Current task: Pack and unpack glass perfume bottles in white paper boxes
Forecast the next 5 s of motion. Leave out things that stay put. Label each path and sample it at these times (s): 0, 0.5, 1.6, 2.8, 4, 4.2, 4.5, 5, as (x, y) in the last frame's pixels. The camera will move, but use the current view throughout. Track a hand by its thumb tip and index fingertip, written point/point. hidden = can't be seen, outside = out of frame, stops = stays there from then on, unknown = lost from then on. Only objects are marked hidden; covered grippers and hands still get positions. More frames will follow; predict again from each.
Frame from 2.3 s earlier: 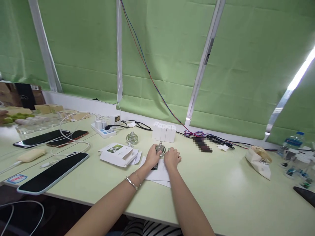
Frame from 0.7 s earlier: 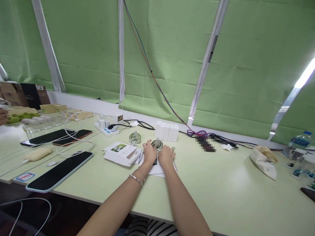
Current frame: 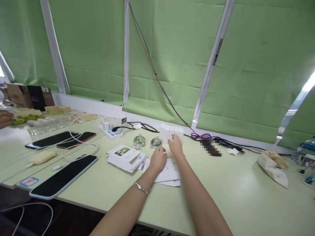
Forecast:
flattened white paper box: (166, 172) (166, 172) (166, 172) (159, 168) (155, 161) stops
left hand: (164, 155)/(165, 152) (159, 152)/(161, 153) (157, 151)/(161, 149) (164, 178)/(163, 163) unknown
right hand: (169, 141)/(170, 137) (169, 151)/(166, 148) (171, 154)/(166, 147) (162, 152)/(162, 148) (154, 169)/(155, 159) (154, 167)/(155, 158) (153, 165)/(154, 156) (157, 158)/(154, 156)

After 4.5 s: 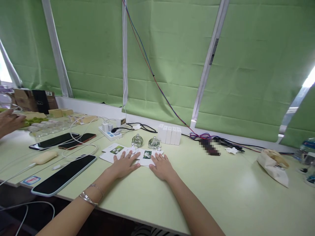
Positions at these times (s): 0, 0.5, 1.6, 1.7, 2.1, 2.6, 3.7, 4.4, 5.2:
flattened white paper box: (151, 158) (150, 159) (153, 162) (152, 163) (151, 165) (152, 164) (147, 162) (156, 157) (156, 157)
right hand: (150, 164)/(152, 156) (153, 158)/(151, 156) (159, 147)/(161, 143) (158, 148)/(161, 141) (156, 149)/(158, 142) (159, 147)/(163, 141) (174, 147)/(174, 138) (182, 160)/(182, 157) (181, 160)/(181, 156)

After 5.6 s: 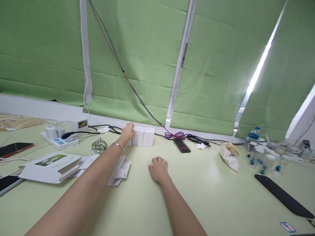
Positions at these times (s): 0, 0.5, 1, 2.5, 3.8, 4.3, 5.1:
white paper perfume box: (130, 136) (136, 121) (148, 161) (143, 164) (139, 168) stops
left hand: (131, 132)/(134, 127) (135, 117)/(135, 111) (147, 154)/(147, 144) (145, 161)/(147, 148) (136, 162)/(139, 153) (137, 160)/(137, 151) (142, 162)/(145, 152)
right hand: (151, 164)/(152, 161) (152, 159)/(158, 151) (146, 166)/(150, 156) (140, 167)/(156, 147) (159, 150)/(154, 156) (160, 152)/(155, 155) (152, 154)/(147, 151)

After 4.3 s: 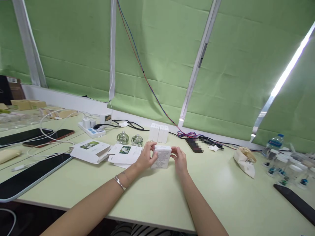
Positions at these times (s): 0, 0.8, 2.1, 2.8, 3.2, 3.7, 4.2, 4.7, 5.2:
white paper perfume box: (161, 157) (162, 159) (162, 158) (161, 159) (159, 162) (156, 157) (160, 155) (159, 149) (158, 149)
round glass perfume bottle: hidden hidden hidden hidden hidden hidden (164, 145) (171, 163) (167, 167)
left hand: (156, 152)/(157, 144) (161, 154)/(163, 146) (162, 155)/(158, 149) (167, 163)/(163, 159) (165, 163)/(160, 157) (164, 162)/(161, 156) (163, 159)/(160, 147) (159, 153)/(158, 142) (168, 168)/(169, 157)
right hand: (177, 147)/(172, 150) (170, 148)/(165, 145) (172, 150)/(171, 157) (158, 154)/(166, 153) (151, 146)/(155, 147) (162, 154)/(163, 151) (167, 136)/(169, 136) (172, 153)/(174, 152) (167, 160)/(166, 162)

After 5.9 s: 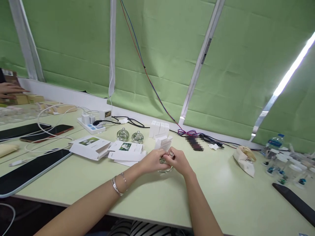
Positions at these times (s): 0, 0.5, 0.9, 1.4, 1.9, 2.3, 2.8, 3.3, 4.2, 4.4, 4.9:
round glass perfume bottle: (165, 165) (163, 187) (165, 173) (164, 173) (169, 174) (169, 175) (170, 175) (171, 186) (168, 160) (168, 164) (165, 162)
small clear bottle cap: (172, 155) (190, 148) (173, 160) hidden hidden hidden hidden (174, 161) (163, 147) (165, 149) (170, 155)
left hand: (169, 166)/(164, 163) (167, 188)/(167, 177) (167, 174)/(165, 166) (167, 174)/(170, 168) (169, 179)/(170, 178) (169, 179)/(170, 177) (170, 180)/(169, 178) (174, 190)/(168, 183) (162, 147)/(164, 150) (161, 149)/(156, 156) (160, 145)/(153, 156)
right hand: (165, 156)/(170, 159) (178, 147)/(178, 153) (172, 162)/(172, 160) (165, 161)/(168, 167) (168, 161)/(173, 168) (168, 164)/(172, 164) (171, 163)/(174, 166) (174, 161)/(182, 169) (166, 158)/(167, 155) (165, 161)/(166, 160) (162, 162)/(163, 158)

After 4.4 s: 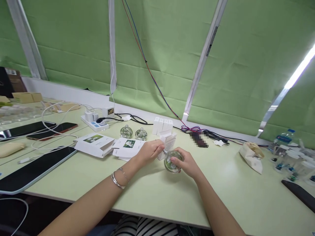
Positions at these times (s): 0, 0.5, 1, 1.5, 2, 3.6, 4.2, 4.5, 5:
white paper perfume box: (167, 144) (167, 144) (167, 144) (167, 144) (167, 144) (196, 141) (201, 140) stops
round glass perfume bottle: (173, 161) (170, 159) (202, 139) (171, 163) (167, 164) stops
small clear bottle cap: (169, 146) (174, 151) (179, 156) (179, 156) (179, 156) (179, 156) (175, 145) (161, 144) (161, 140)
right hand: (170, 158)/(171, 157) (167, 160)/(168, 155) (204, 139)/(204, 137) (171, 162)/(174, 157) (177, 150)/(177, 147) (198, 140)/(197, 140) (203, 140)/(202, 140) stops

